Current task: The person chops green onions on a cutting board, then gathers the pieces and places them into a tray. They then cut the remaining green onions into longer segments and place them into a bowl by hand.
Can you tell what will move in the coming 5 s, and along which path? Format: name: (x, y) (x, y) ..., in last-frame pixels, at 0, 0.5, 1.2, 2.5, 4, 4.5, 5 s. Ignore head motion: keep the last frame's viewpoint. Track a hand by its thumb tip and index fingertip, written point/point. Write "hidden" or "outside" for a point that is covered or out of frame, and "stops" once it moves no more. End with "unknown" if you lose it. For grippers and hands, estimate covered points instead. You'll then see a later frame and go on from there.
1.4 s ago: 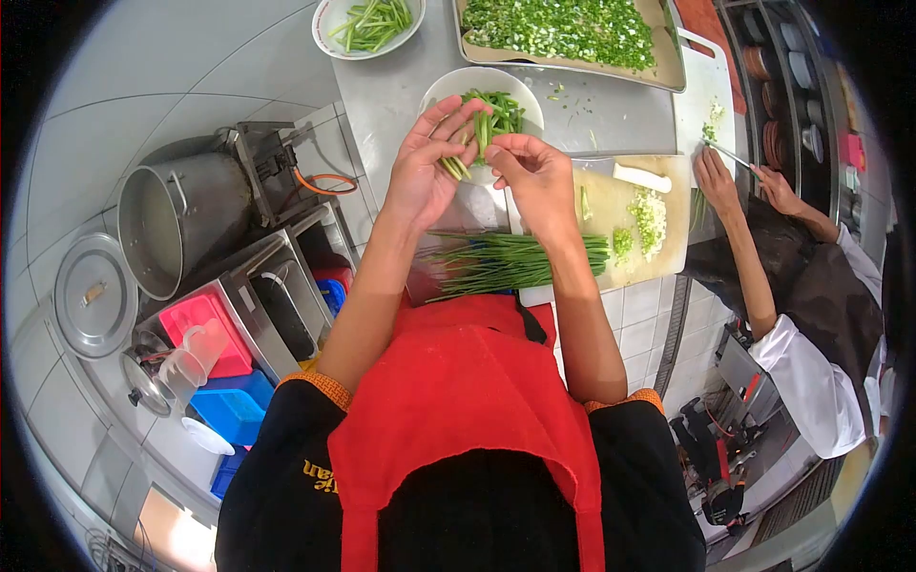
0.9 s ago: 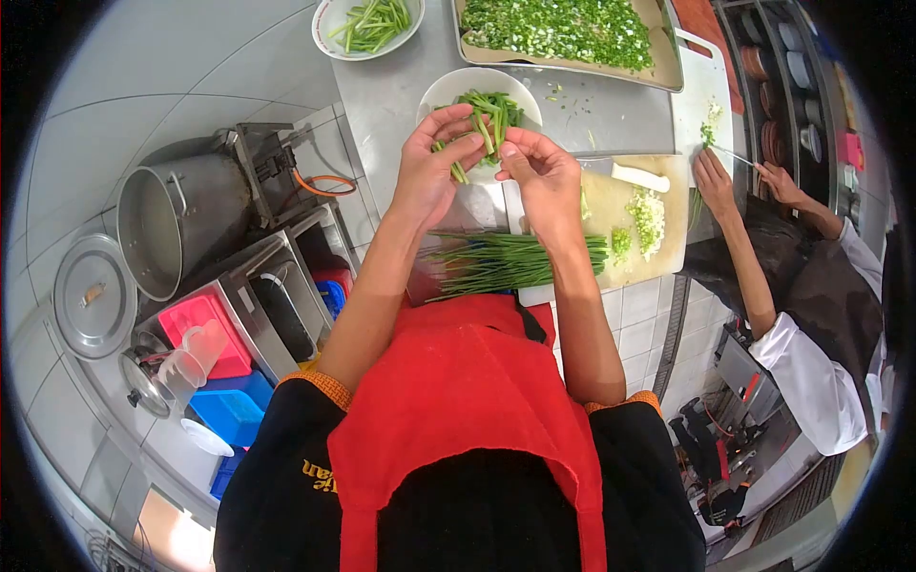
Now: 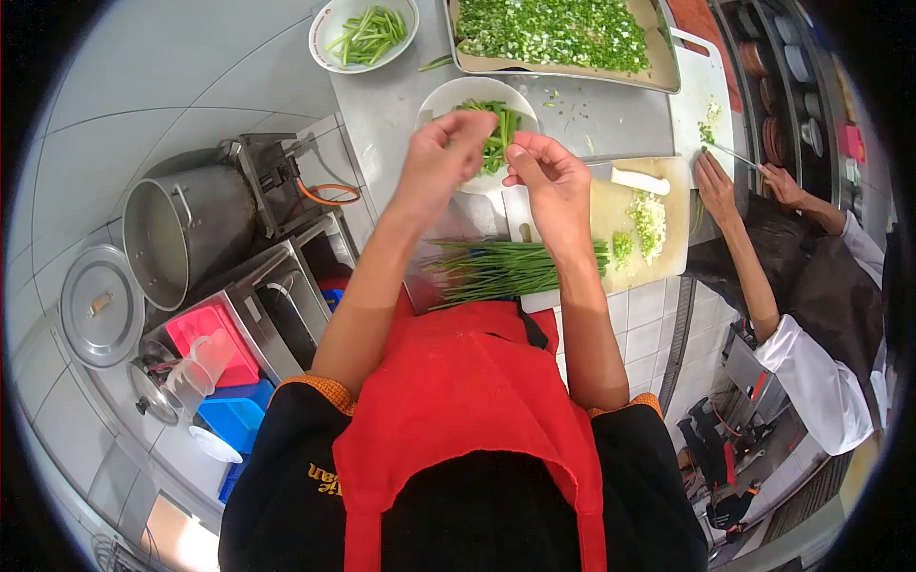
small bunch of green onion segments: hidden hidden (369, 86) (389, 146) (458, 142) hidden hidden
pale green onion scrap: (582, 215) (582, 215) hidden hidden hidden (582, 204) (591, 136)
thin green onion piece: (505, 139) (533, 118) (500, 102) hidden hidden hidden hidden
left hand: (480, 120)/(491, 118) (482, 123)/(485, 130) (365, 24)/(376, 32) (372, 142)/(380, 68) (452, 121)/(454, 57) outside (316, 52)/(298, 43)
right hand: (510, 150)/(508, 138) (518, 135)/(508, 136) (476, 90)/(478, 74) (430, 125)/(440, 125) (539, 170)/(552, 148) (584, 218)/(590, 210) (603, 143)/(606, 141)

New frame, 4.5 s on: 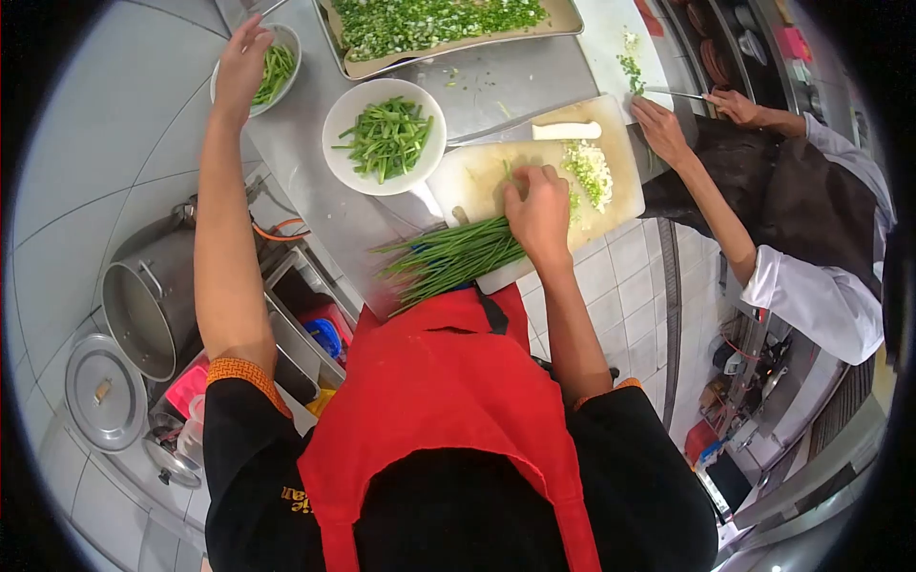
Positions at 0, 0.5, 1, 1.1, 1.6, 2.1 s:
pale green onion scrap: (508, 172) (501, 102) (454, 74) stops
left hand: (263, 34)/(258, 19) (222, 107)/(206, 102) (248, 105)/(234, 95) (251, 109)/(235, 99) (391, 134)/(381, 131) (343, 131)/(341, 127)
right hand: (514, 185)/(520, 175) (515, 105)/(519, 102) (467, 70)/(464, 60) (474, 74)/(471, 62) (510, 118)/(507, 104) (525, 141)/(522, 127)

